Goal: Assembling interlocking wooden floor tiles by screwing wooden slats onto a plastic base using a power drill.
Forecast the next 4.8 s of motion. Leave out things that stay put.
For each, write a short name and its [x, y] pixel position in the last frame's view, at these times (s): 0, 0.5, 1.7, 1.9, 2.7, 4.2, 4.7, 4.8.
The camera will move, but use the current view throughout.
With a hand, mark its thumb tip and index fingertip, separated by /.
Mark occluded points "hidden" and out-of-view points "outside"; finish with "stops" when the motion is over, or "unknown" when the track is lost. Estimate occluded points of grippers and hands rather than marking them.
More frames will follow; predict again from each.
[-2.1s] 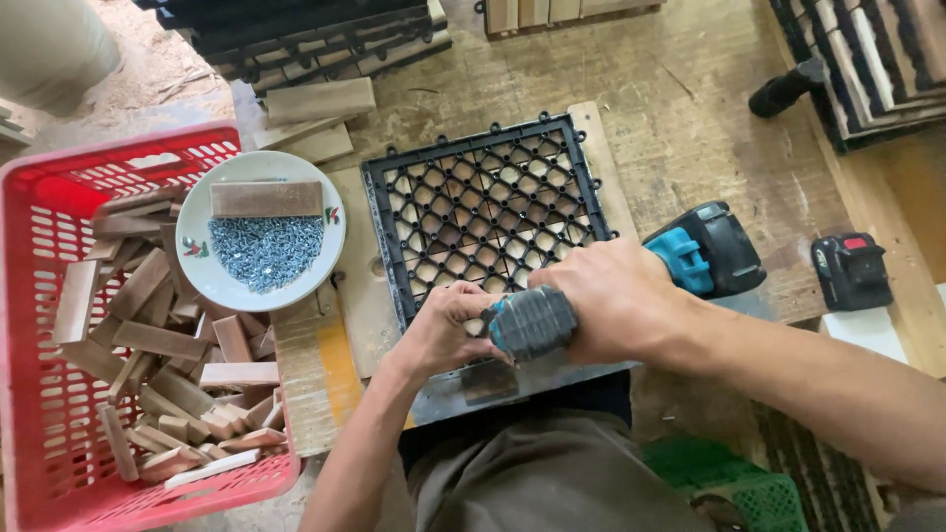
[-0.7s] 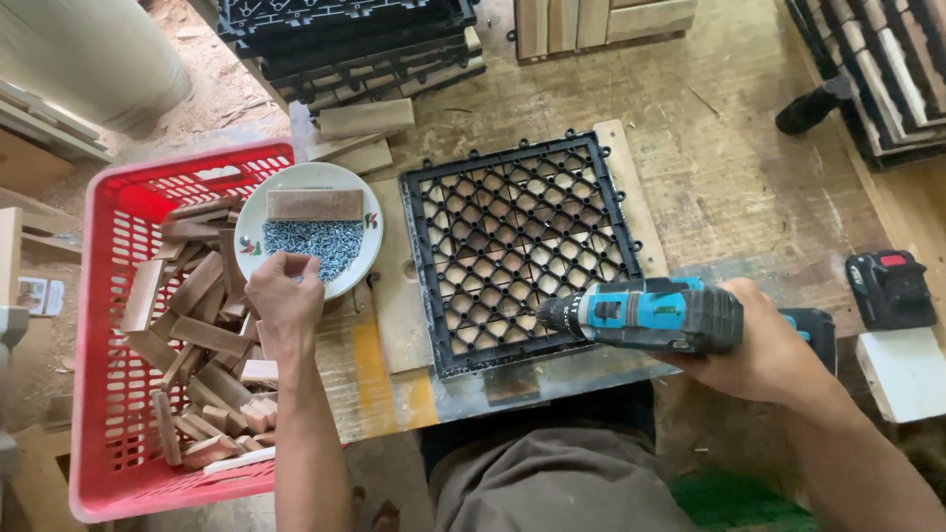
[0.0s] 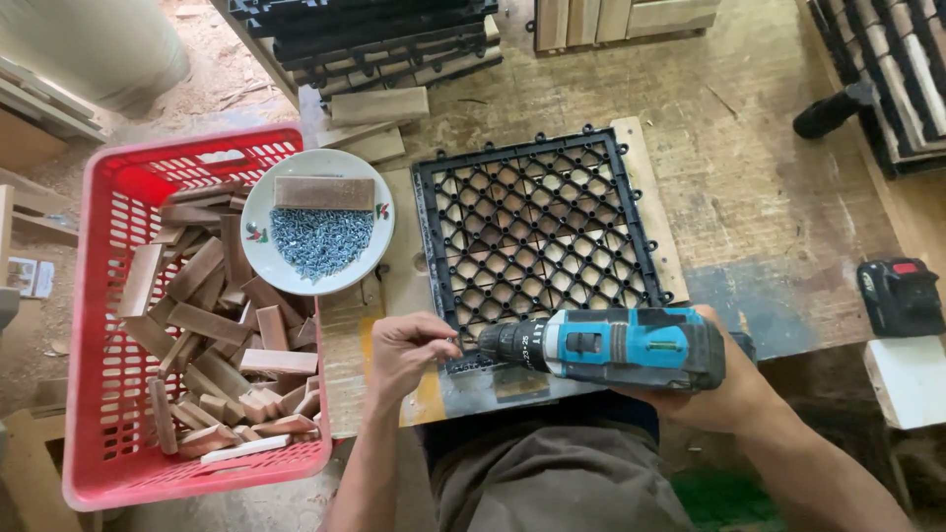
teal cordless drill: [628, 349] [617, 343] [597, 317] [588, 308] [558, 295] [737, 217] [719, 221] [717, 223]
left hand: [459, 348]/[456, 338] [481, 352]/[475, 342] [486, 348]/[486, 315] [472, 387]/[457, 285] [475, 360]/[479, 303] [446, 237]/[423, 221] [430, 233]/[424, 223] [432, 233]/[424, 224]
right hand: [604, 388]/[593, 355] [602, 376]/[607, 354] [579, 357]/[565, 329] [569, 343]/[551, 325] [548, 332]/[527, 320] [722, 205]/[725, 168] [704, 211]/[691, 189] [710, 208]/[694, 186]

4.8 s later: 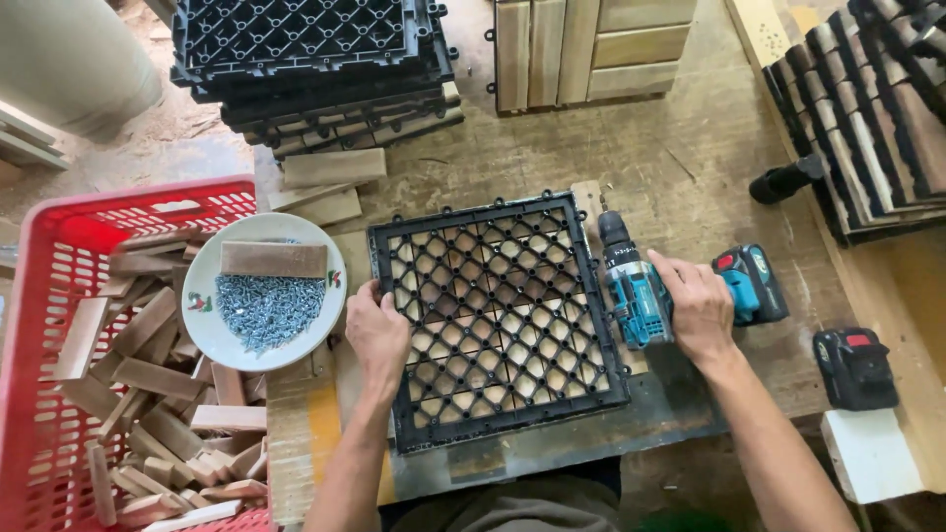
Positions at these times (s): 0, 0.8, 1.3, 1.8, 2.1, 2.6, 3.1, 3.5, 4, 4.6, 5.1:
teal cordless drill: [674, 293] [699, 281] stops
left hand: [387, 298]/[380, 286] [393, 287]/[387, 298] [362, 286]/[370, 287] [351, 317]/[383, 302] [362, 305]/[385, 291] [365, 309]/[385, 287] [358, 311]/[390, 288] [368, 311]/[383, 274] [368, 309]/[388, 279] [350, 316]/[375, 313] [357, 331]/[402, 306]
right hand: [668, 275]/[653, 253] [533, 306]/[585, 256] [593, 269]/[616, 249] [614, 289]/[632, 267] [617, 288]/[634, 262] [615, 295]/[633, 265] [615, 291]/[632, 264] [615, 288]/[630, 262] [613, 289]/[631, 260] [616, 294]/[632, 263] [610, 308]/[632, 257]

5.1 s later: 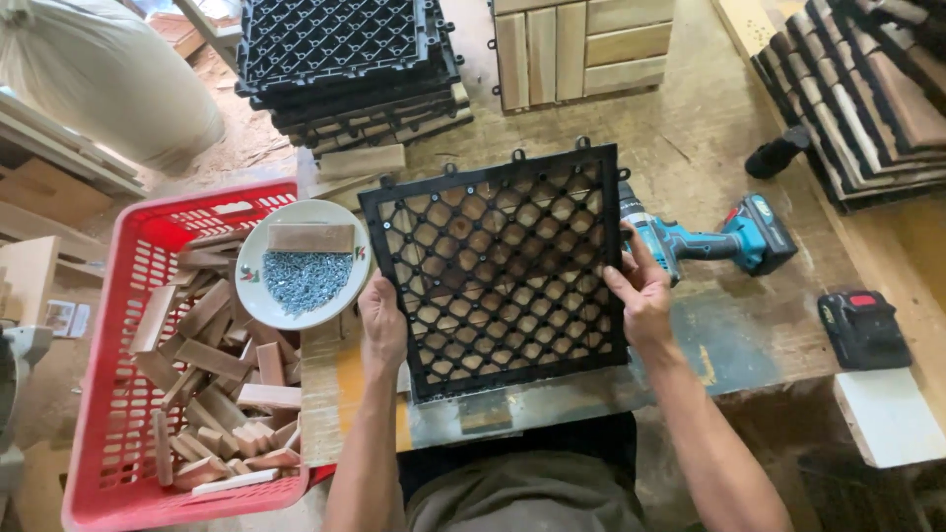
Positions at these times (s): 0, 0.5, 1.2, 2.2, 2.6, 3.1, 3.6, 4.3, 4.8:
wooden floor tile with black plastic base: [500, 270] [504, 276] [507, 277] [498, 275] [476, 279] [489, 329] [508, 291] [501, 296] [508, 304]
left hand: [376, 274]/[416, 261] [367, 275]/[414, 270] [380, 276]/[412, 284] [365, 257]/[402, 272] [352, 266]/[380, 302] [371, 269]/[387, 307] [414, 289]/[412, 300] [415, 293]/[419, 299] [397, 292]/[393, 322]
right hand: [605, 266]/[622, 218] [614, 266]/[628, 224] [626, 263]/[636, 224] [619, 267]/[632, 206] [606, 277]/[628, 220] [582, 301]/[583, 289] [650, 238]/[668, 193] [476, 356]/[504, 298] [476, 213]/[489, 149]

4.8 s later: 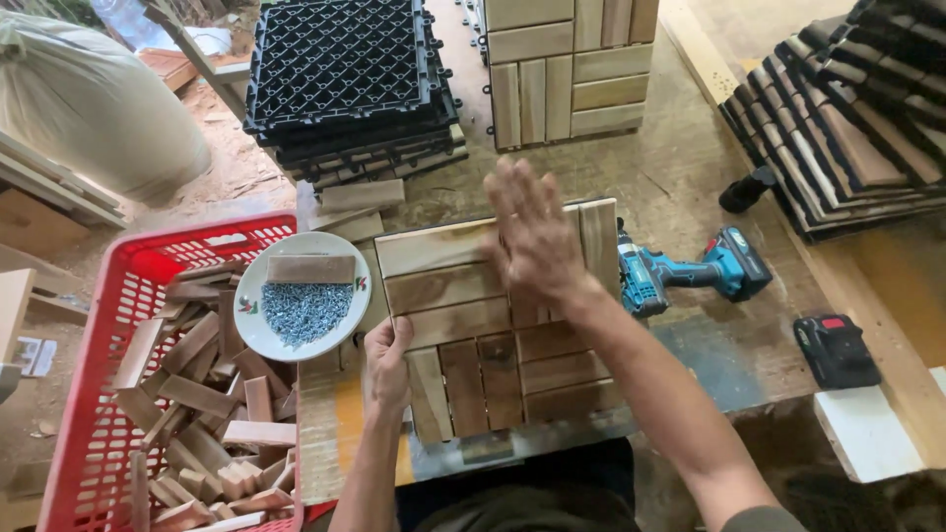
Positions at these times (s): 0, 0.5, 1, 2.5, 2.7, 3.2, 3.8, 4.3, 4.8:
wooden floor tile with black plastic base: [510, 325] [460, 271] [582, 226] hidden hidden hidden hidden hidden hidden
brown wooden slat: [310, 269] [310, 269] [310, 269] [310, 269] [310, 269] [310, 269] [321, 268] [368, 268] [413, 274]
left hand: [403, 314]/[397, 344] [369, 261]/[339, 246] [523, 192]/[468, 117] [448, 340]/[416, 300] [442, 337]/[404, 295] [387, 325]/[349, 295] [332, 286]/[312, 263] [375, 277]/[362, 268] [419, 295]/[408, 262]
right hand: [482, 238]/[496, 179] [569, 232]/[598, 192] [679, 215]/[735, 168] [496, 303]/[497, 262] [475, 311]/[478, 270] [453, 308]/[458, 268] [453, 304]/[454, 276] [452, 305]/[453, 277] [461, 288]/[466, 251]

